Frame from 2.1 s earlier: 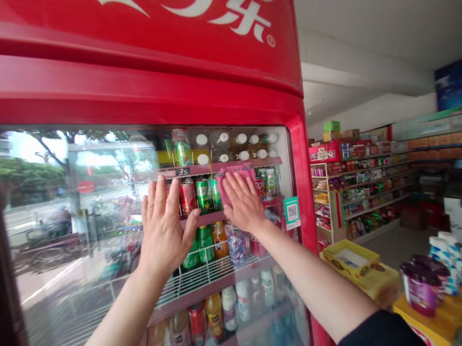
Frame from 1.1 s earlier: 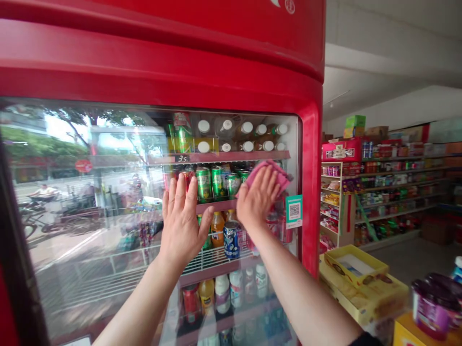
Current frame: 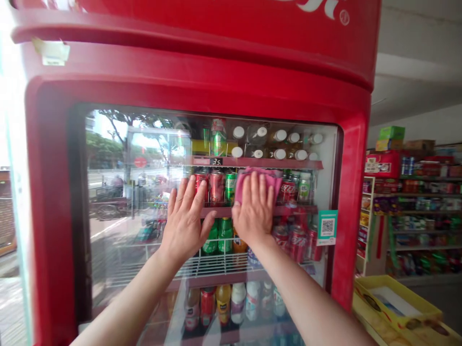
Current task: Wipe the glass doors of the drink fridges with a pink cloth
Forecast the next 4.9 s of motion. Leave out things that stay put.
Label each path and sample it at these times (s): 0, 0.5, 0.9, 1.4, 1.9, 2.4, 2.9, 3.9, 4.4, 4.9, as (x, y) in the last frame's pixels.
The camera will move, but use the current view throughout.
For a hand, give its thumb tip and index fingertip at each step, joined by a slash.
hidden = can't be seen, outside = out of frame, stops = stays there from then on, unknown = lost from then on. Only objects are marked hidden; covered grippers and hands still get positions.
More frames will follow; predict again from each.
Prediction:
pink cloth: (258, 186) (267, 187) (142, 193) (157, 182) (157, 205) (117, 227) (130, 228) (205, 218) (238, 215) (284, 199)
left hand: (213, 213)/(205, 183) (169, 224)/(152, 192) (112, 227)/(92, 194) (66, 243)/(35, 205) (49, 264)/(10, 226) (66, 264)/(30, 226) (79, 272)/(61, 237) (161, 251)/(146, 220) (209, 242)/(197, 212) (242, 237)/(233, 207)
right hand: (239, 203)/(248, 178) (245, 195)/(262, 172) (125, 215)/(115, 187) (139, 199)/(141, 168) (132, 228)/(131, 200) (90, 253)/(82, 228) (102, 251)/(101, 225) (188, 242)/(184, 217) (222, 233)/(224, 209) (267, 213)/(273, 192)

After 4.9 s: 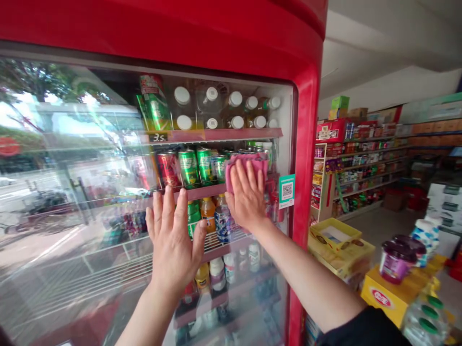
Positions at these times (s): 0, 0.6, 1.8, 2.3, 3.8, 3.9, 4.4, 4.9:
pink cloth: (246, 173) (278, 181) (273, 140) (266, 134) hidden (16, 144) outside (66, 218)
left hand: (200, 222)/(180, 191) (231, 213)/(221, 184) (191, 192)/(170, 160) (135, 204)/(100, 168) outside outside unknown
right hand: (230, 191)/(234, 166) (265, 195)/(268, 174) (245, 151)/(258, 128) (239, 149)/(247, 124) unknown

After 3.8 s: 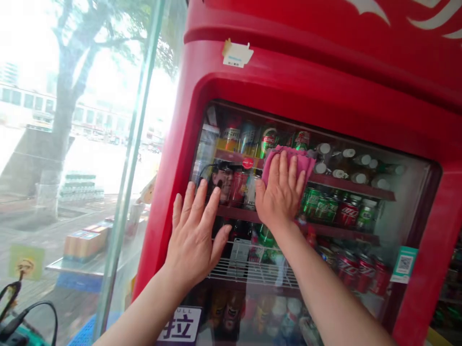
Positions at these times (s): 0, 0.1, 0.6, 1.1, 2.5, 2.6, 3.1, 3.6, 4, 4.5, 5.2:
pink cloth: hidden (274, 165) (215, 175) (273, 215) (317, 228) (308, 228) (260, 226) (342, 232) (310, 219) (374, 208) (430, 213)
left hand: (225, 224)/(219, 189) (217, 225)/(210, 189) (186, 237)/(173, 196) (187, 275)/(177, 234) (253, 262)/(247, 228) (248, 264)/(242, 229) (258, 261)/(247, 227) (294, 268)/(290, 235) (304, 265)/(300, 232) (328, 267)/(326, 234) (325, 237)/(326, 206)

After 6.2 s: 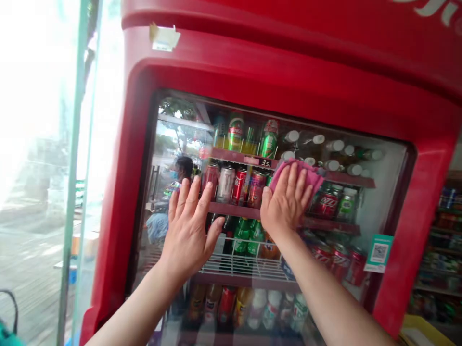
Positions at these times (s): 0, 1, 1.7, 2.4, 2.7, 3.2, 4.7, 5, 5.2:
pink cloth: (297, 181) (204, 202) (185, 215) (240, 215) (309, 220) (390, 222) (284, 214) (292, 214) (273, 212)
left hand: (219, 217)/(211, 184) (155, 240)/(141, 200) (160, 253)/(143, 217) (210, 258)/(198, 222) (242, 258)/(230, 222) (296, 262)/(288, 227) (241, 247)/(234, 217) (215, 247)/(207, 216) (191, 248)/(180, 217)
right hand: (267, 187)/(288, 164) (180, 225)/(176, 199) (166, 239)/(162, 214) (223, 239)/(218, 216) (282, 226)/(293, 206) (368, 236)/(362, 214) (252, 225)/(270, 203) (260, 226)/(274, 201) (242, 219)/(264, 199)

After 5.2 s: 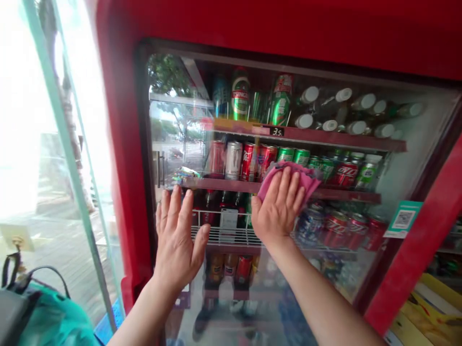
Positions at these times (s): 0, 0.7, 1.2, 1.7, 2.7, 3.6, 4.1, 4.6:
pink cloth: (289, 185) (226, 182) (170, 158) (245, 146) (268, 148) (398, 148) (425, 156) (317, 129)
left hand: (205, 224)/(190, 193) (150, 230)/(120, 194) (136, 224)/(101, 186) (140, 216)/(98, 171) (246, 188)/(232, 147) (344, 192)/(349, 155) (278, 189)/(274, 151) (209, 204)/(192, 167)
right hand: (254, 194)/(279, 171) (210, 195)/(218, 167) (141, 179)/(138, 152) (213, 161)/(227, 131) (247, 168)/(249, 138) (361, 168)/(382, 136) (384, 153)/(425, 138) (279, 145)/(305, 112)

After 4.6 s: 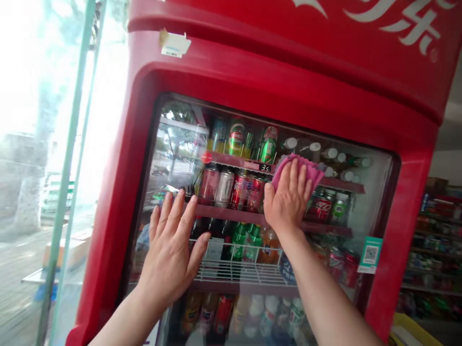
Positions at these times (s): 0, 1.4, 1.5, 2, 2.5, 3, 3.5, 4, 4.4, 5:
pink cloth: (297, 175) (243, 219) (266, 222) (194, 224) (268, 228) (324, 235) (243, 215) (156, 230) (159, 181) (214, 159)
left hand: (203, 232)/(196, 197) (158, 281)/(139, 241) (154, 282)/(136, 240) (164, 275)/(148, 236) (225, 271)/(211, 235) (220, 271)/(208, 237) (161, 275)/(145, 239) (111, 295)/(89, 252) (85, 295)/(57, 249) (127, 267)/(102, 224)
right hand: (268, 183)/(289, 161) (221, 242)/(224, 217) (237, 236)/(248, 212) (166, 247)/(172, 220) (246, 250)/(250, 225) (297, 230)/(326, 221) (211, 220)/(236, 200) (126, 250)/(123, 226) (131, 198)/(131, 170) (196, 176)/(197, 147)

